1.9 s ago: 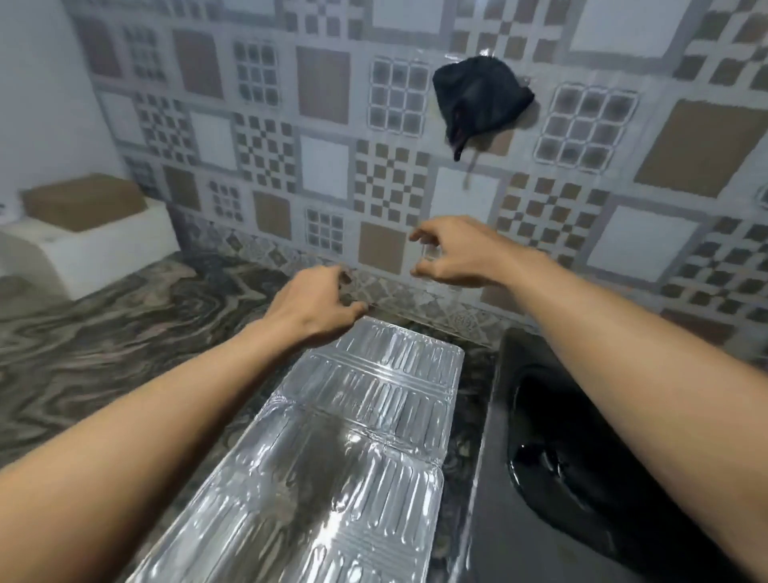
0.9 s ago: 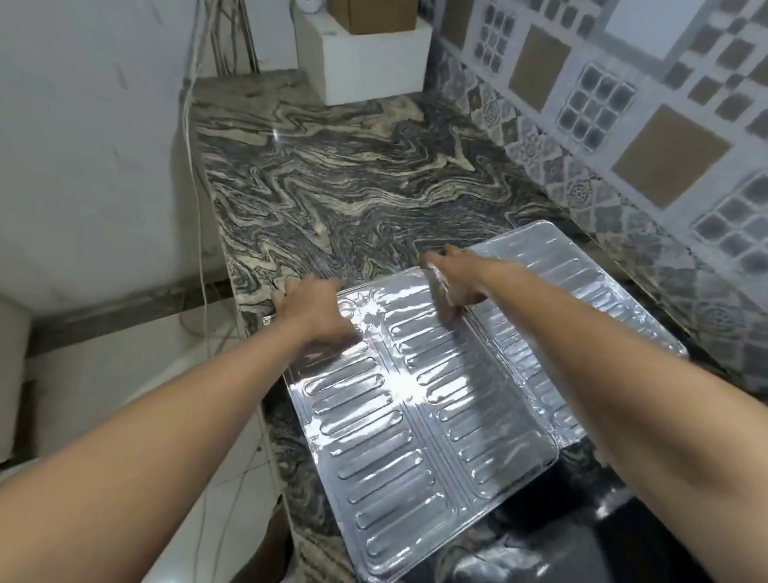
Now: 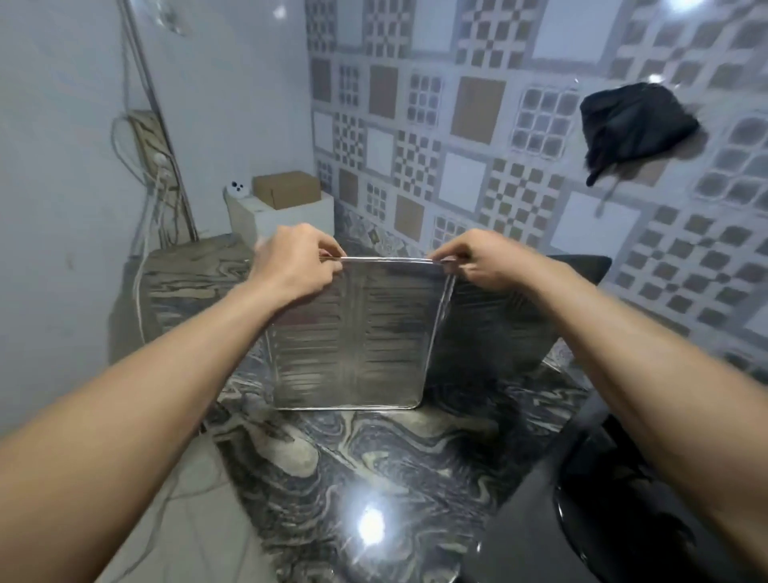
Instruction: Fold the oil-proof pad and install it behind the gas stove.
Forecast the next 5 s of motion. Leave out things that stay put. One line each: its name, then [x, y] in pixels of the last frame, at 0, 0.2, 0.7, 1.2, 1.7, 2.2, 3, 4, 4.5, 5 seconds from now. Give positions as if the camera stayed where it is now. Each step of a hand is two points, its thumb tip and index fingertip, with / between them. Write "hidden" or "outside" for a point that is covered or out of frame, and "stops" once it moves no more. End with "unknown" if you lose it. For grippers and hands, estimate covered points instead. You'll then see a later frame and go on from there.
silver foil oil-proof pad: [402, 331] [417, 319] [426, 310] [454, 301] [482, 285] [558, 306] [665, 320] outside outside outside
left hand: [343, 258]/[342, 254] [340, 248]/[332, 250] [363, 238]/[289, 249] [366, 253]/[308, 230] [383, 267]/[399, 225] [429, 266]/[451, 226] [556, 287]/[575, 246] [647, 327]/[704, 282] [642, 337]/[675, 288] [622, 340]/[636, 324]
right hand: [445, 266]/[426, 258] [461, 260]/[432, 256] [460, 254]/[431, 249] [479, 251]/[433, 235] [532, 254]/[493, 221] [579, 271]/[545, 236] [731, 305]/[701, 264] outside outside [663, 298]/[644, 263]

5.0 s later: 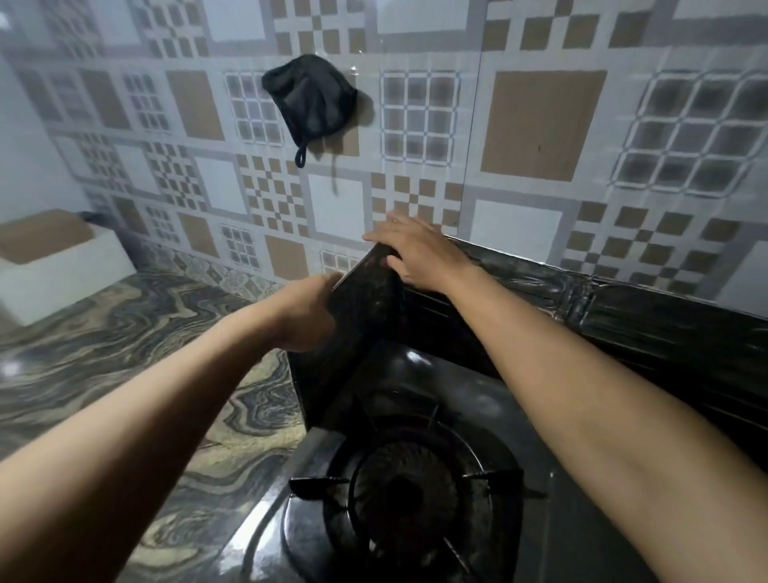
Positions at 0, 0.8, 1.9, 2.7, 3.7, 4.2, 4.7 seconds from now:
silver foil oil-proof pad: [492, 307] [475, 300] [503, 308] [517, 311] [496, 313] [504, 316] [507, 316]
left hand: [328, 319]/[349, 296] [312, 317]/[345, 250] [366, 292]/[390, 228] [407, 298]/[412, 229] [525, 318]/[528, 253] [535, 328]/[536, 256] [545, 325]/[536, 257]
right hand: [389, 260]/[366, 231] [364, 288]/[361, 221] [449, 295]/[421, 253] [562, 306]/[544, 272] [582, 336]/[575, 281] [594, 333]/[595, 282] [631, 348]/[618, 298]

